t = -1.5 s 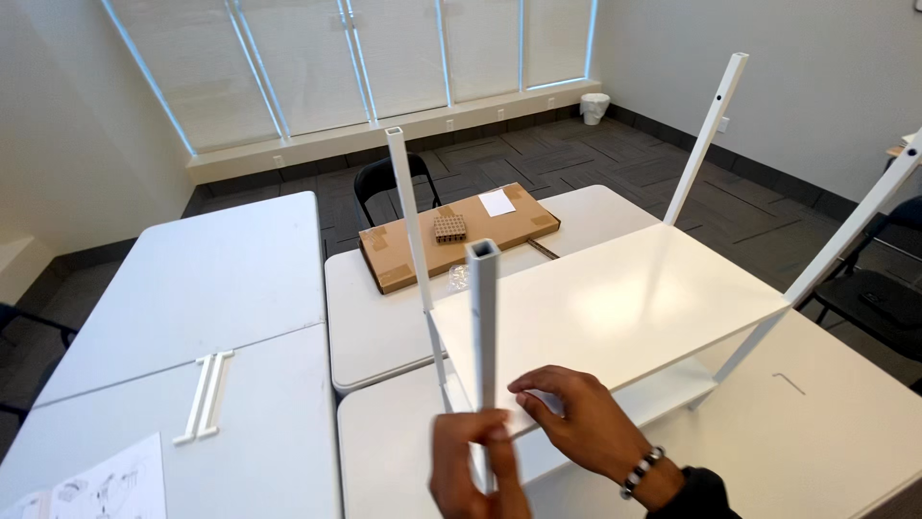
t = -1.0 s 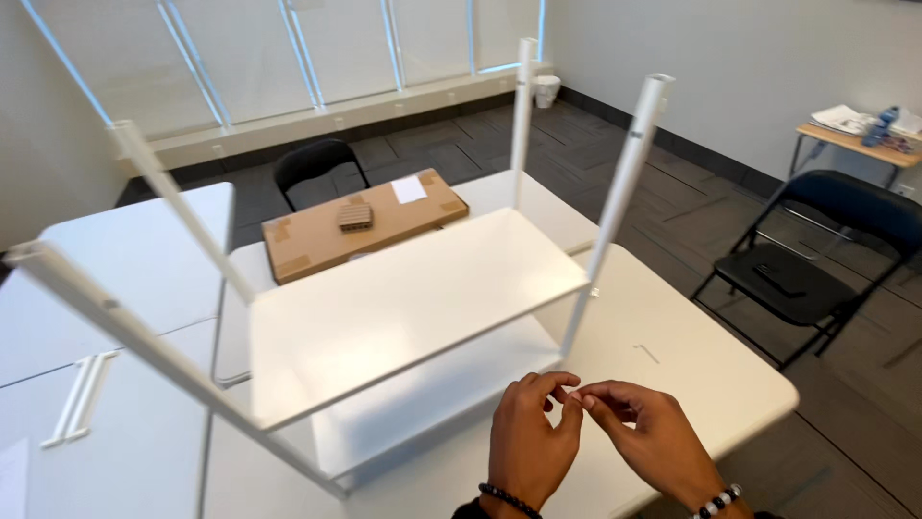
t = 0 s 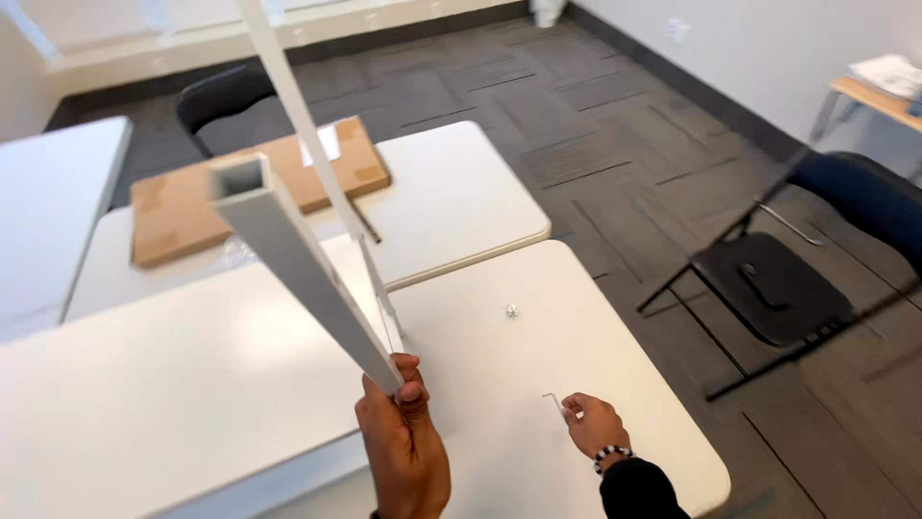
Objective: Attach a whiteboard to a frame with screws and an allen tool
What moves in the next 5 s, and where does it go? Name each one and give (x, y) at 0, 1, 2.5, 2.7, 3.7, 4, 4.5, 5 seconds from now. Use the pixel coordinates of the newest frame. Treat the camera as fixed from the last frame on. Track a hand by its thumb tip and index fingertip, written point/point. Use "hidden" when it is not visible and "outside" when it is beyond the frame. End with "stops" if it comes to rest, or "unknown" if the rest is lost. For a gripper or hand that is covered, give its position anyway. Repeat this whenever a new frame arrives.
small L-shaped metal allen key: (558, 404) (443, 393) (438, 410) (439, 408) (434, 404) (430, 387) (423, 382) (427, 391)
left hand: (400, 380)/(421, 368) (362, 386)/(408, 341) (337, 333)/(386, 366) stops
right hand: (569, 411)/(565, 408) (449, 394)/(443, 398) (426, 392)/(422, 404) (426, 388)/(423, 400) (425, 394)/(424, 402) (422, 390)/(425, 392) (453, 334)/(409, 372) (489, 343)/(422, 408)

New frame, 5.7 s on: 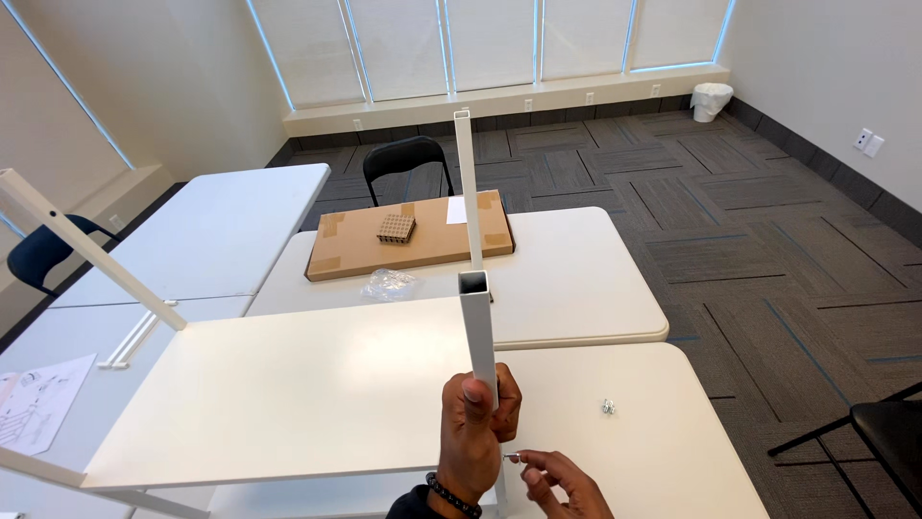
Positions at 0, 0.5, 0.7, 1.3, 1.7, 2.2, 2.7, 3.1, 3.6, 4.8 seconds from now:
small L-shaped metal allen key: (516, 458) (521, 471) (521, 475) (525, 486) (522, 477) (555, 396) (501, 312) stops
left hand: (473, 384)/(497, 421) (472, 394)/(501, 425) (472, 394)/(503, 426) (472, 390)/(503, 423) (472, 388)/(497, 424) (485, 335)/(494, 359) (461, 192)/(490, 229) (462, 195)/(478, 239) (461, 200)/(477, 242) (460, 203)/(479, 244)
right hand: (530, 468)/(513, 460) (529, 463)/(517, 498) (529, 483)/(513, 498) (530, 489)/(512, 496) (517, 484)/(515, 485) (553, 411)/(544, 404) (500, 318)/(495, 322) stops

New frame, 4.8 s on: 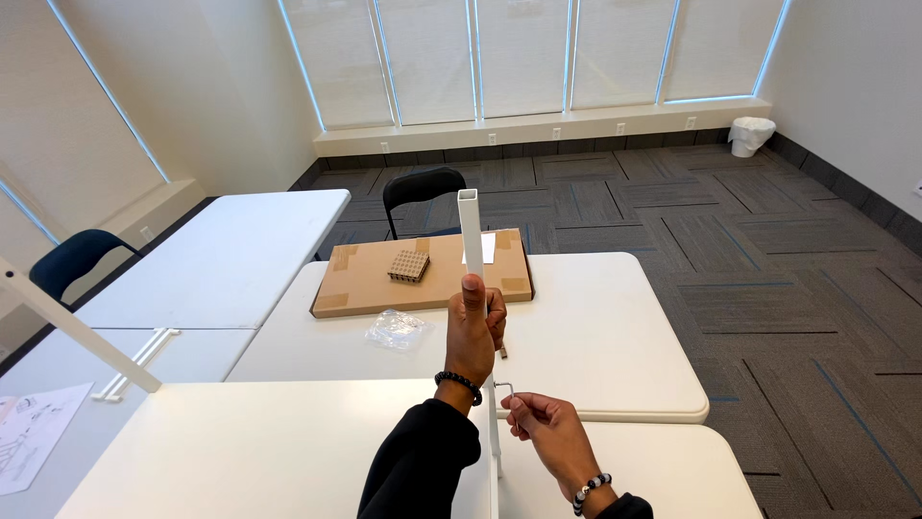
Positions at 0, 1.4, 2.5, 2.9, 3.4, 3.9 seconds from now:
right hand: (512, 400)/(500, 408) (504, 400)/(495, 415) (540, 381)/(514, 383) (523, 390)/(519, 373) (511, 428)/(506, 391) (523, 404)/(503, 402)

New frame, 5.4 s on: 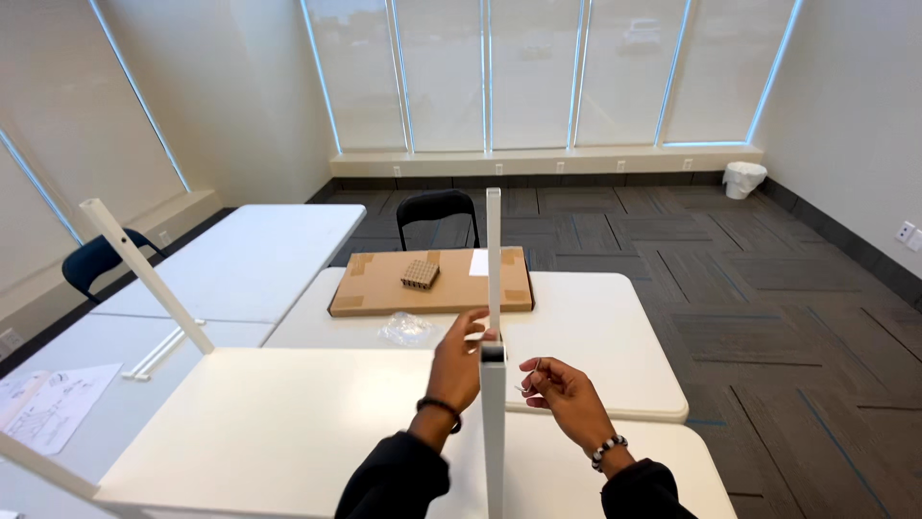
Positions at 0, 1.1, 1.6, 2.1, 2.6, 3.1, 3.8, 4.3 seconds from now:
small L-shaped metal allen key: (527, 383) outside outside outside (106, 476) (116, 482) (110, 482) (111, 467)
left hand: (492, 346)/(491, 315) outside outside outside (103, 481)/(99, 485) (110, 491)/(101, 499) (106, 487)/(101, 492) (97, 479)/(120, 476)
right hand: (534, 373)/(520, 375) outside outside (40, 472)/(67, 434) (112, 462)/(111, 467) (121, 466)/(123, 468) (125, 468)/(134, 466) (121, 473)/(133, 471)

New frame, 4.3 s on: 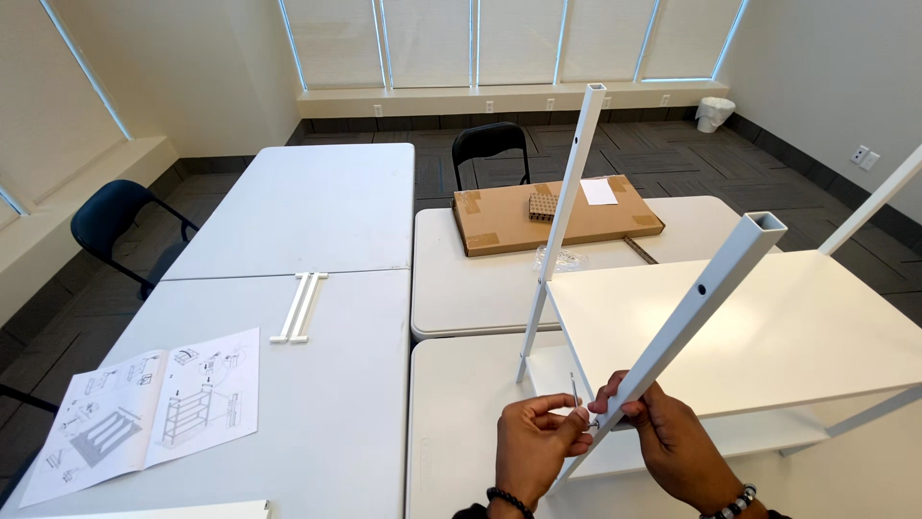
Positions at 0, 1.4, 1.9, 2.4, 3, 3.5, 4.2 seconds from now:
small L-shaped metal allen key: (576, 396) (576, 406) (585, 419) (582, 407) (600, 413) (604, 408) hidden
left hand: (588, 408)/(583, 405) (583, 395)/(567, 379) (589, 411)/(591, 390) (577, 428)/(591, 414) (581, 436)/(603, 429) (586, 427)/(606, 429) (589, 415)/(604, 427)
right hand: (631, 395)/(606, 396) (632, 394)/(607, 399) (625, 397)/(606, 397) (630, 398)/(603, 400) (636, 416)/(615, 403) (634, 410)/(617, 399) (626, 414)/(612, 391)

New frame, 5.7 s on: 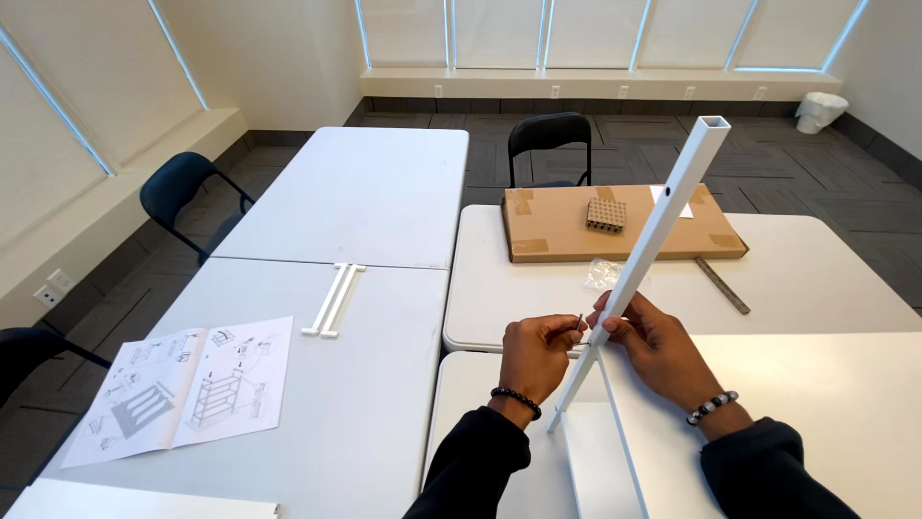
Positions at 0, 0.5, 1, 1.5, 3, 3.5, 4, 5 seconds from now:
small L-shaped metal allen key: (581, 324) (586, 341) (587, 369) (576, 351) (567, 329) (579, 332) (578, 331) (564, 324)
left hand: (576, 332)/(585, 324) (576, 335)/(590, 332) (589, 369)/(591, 349) (577, 351)/(570, 342) (585, 332)/(570, 330) (582, 336)/(567, 322) (581, 335)/(572, 327) (577, 335)/(574, 318)

